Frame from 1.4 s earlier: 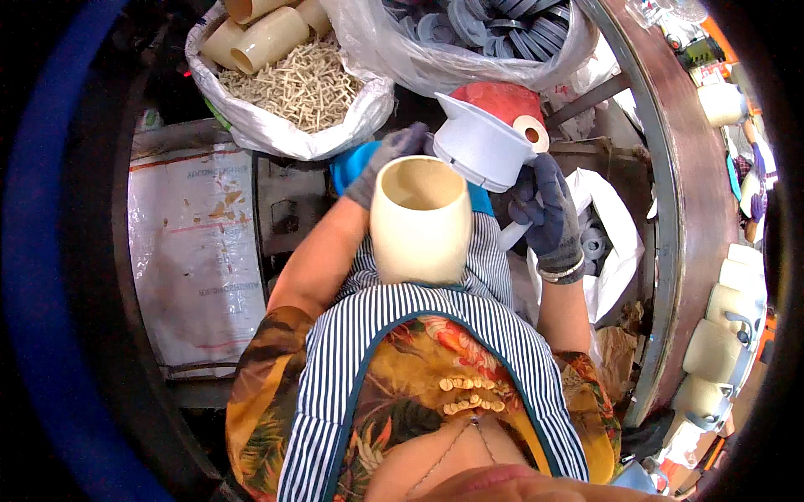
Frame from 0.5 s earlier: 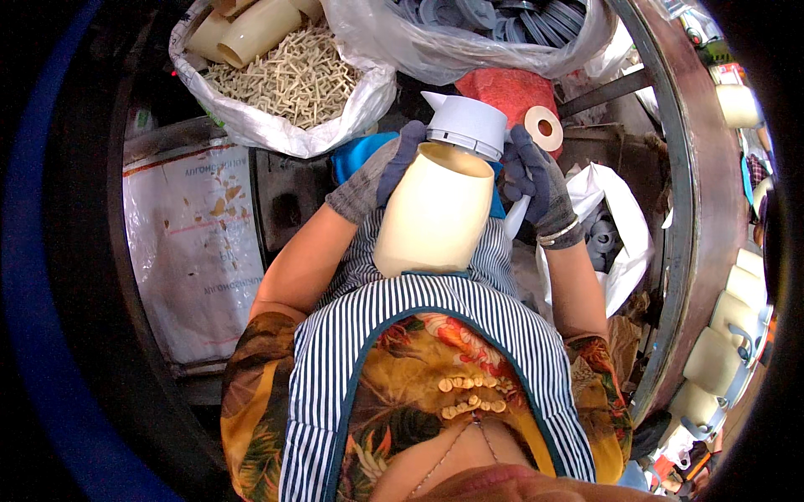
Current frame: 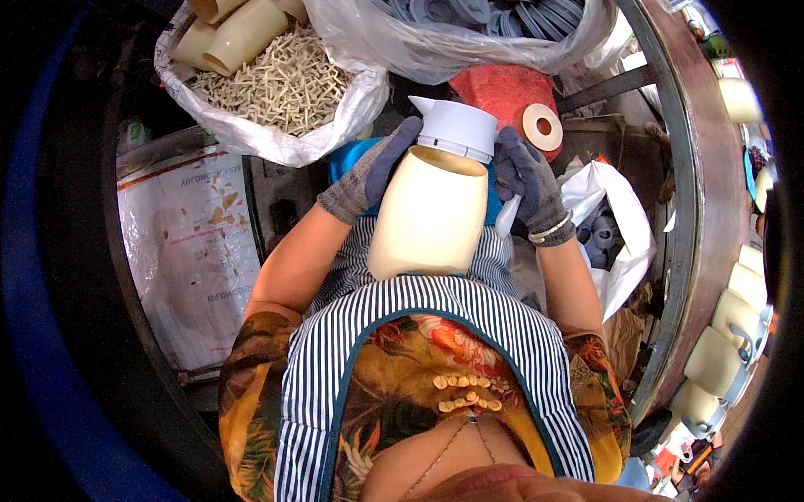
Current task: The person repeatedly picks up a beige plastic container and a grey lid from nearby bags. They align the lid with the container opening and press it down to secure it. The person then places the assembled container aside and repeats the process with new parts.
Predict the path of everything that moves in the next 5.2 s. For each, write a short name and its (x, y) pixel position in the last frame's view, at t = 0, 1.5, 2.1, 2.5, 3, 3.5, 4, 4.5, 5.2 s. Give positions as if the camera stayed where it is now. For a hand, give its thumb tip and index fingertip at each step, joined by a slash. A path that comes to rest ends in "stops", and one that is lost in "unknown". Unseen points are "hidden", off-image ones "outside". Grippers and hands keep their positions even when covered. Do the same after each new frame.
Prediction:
beige plastic jug body: (430, 213) (430, 223) (485, 118) (536, 116) (529, 105) (445, 73) (350, 116) (375, 146) (407, 199)
grey jug top with spout and handle: (457, 129) (449, 148) (473, 21) (564, 79) (570, 81) (365, 67) (265, 146) (266, 175) (275, 202)
tan ring-shaped roll: (541, 127) (541, 127) (555, 134) (675, 136) (631, 98) (532, 130) (533, 137) stops
round grey base lid: hidden hidden hidden hidden hidden hidden (457, 12) (494, 113) (526, 208)
left hand: (414, 129)/(443, 131) (453, 159)/(455, 137) (458, 62)/(427, 13) (549, 120)/(545, 47) (549, 62)/(543, 14) (372, 64)/(353, 31) (260, 132)/(255, 125) (250, 124)/(269, 110) (277, 123)/(300, 111)
right hand: (512, 134)/(496, 150) (484, 157)/(483, 158) (549, 134)/(566, 123) (687, 151)/(701, 138) (650, 103)/(655, 95) (530, 115)/(538, 95) (450, 20)/outside (496, 149)/(499, 70) (502, 244)/(519, 181)

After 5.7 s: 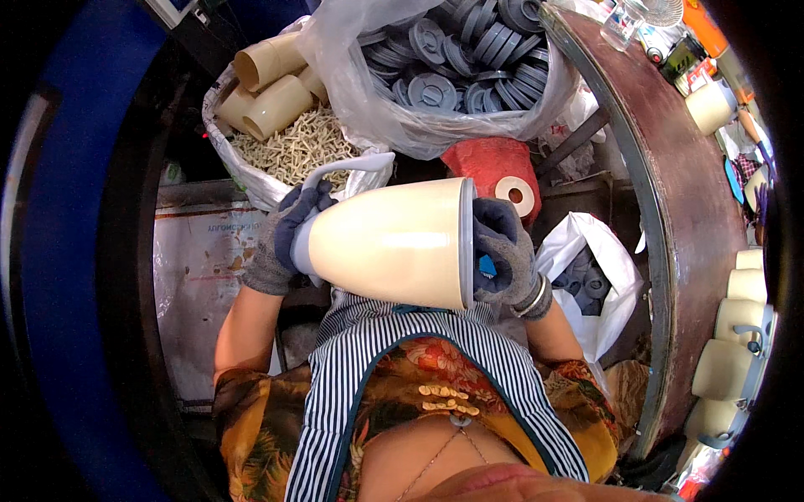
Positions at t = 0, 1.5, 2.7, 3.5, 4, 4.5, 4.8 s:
beige plastic jug body: (389, 243) (646, 226) hidden (753, 216) stops
grey jug top with spout and handle: (303, 241) (739, 215) hidden hidden hidden hidden hidden
grey jug top with spout and handle: hidden hidden (537, 379) (480, 236) (525, 182) (511, 178) (511, 178)
beige plastic jug body: hidden hidden hidden hidden (212, 241) (231, 257) (229, 242)
small beige plastic sprue: hidden hidden hidden hidden (206, 229) (221, 257) (230, 273)
left hand: (309, 189)/(328, 186) (482, 175)/(454, 16) (391, 228)/(395, 209) (459, 217)/(471, 216) (272, 242)/(257, 229) (253, 258)/(220, 249) (200, 250)/(207, 235)
right hand: (461, 275)/(461, 224) (691, 301)/(687, 286) (544, 371)/(542, 364) (503, 304)/(522, 266) (540, 214)/(557, 202) (575, 217)/(596, 203) (454, 245)/(468, 197)

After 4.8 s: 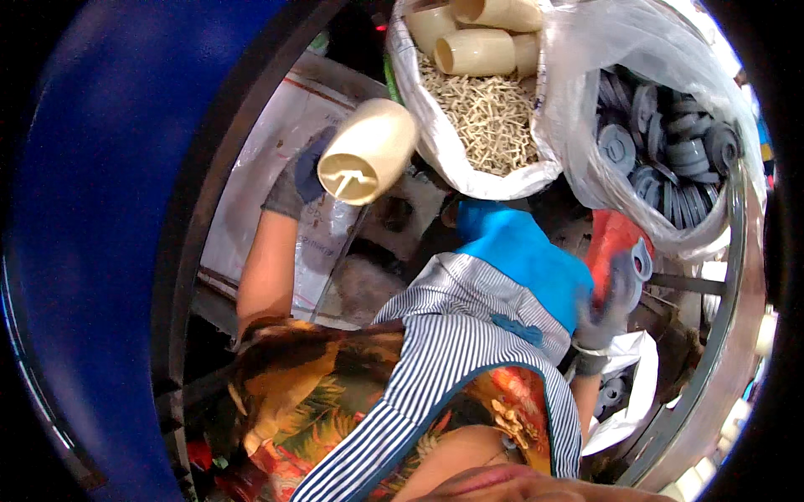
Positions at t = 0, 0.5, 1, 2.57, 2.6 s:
grey jug top with spout and handle: (639, 264) (639, 264) (639, 264) (578, 228) (577, 228)
beige plastic jug body: (368, 151) (568, 250) (557, 244) (539, 280) (540, 280)
small beige plastic sprue: (348, 179) (567, 235) (558, 234) hidden hidden
left hand: (331, 141)/(343, 129) (550, 283)/(570, 253) (540, 286)/(552, 260) (554, 205)/(570, 229) (555, 203)/(572, 228)
right hand: (579, 286)/(614, 258) (518, 281)/(590, 253) (513, 284)/(584, 253) (611, 250)/(599, 252) (610, 249)/(599, 252)

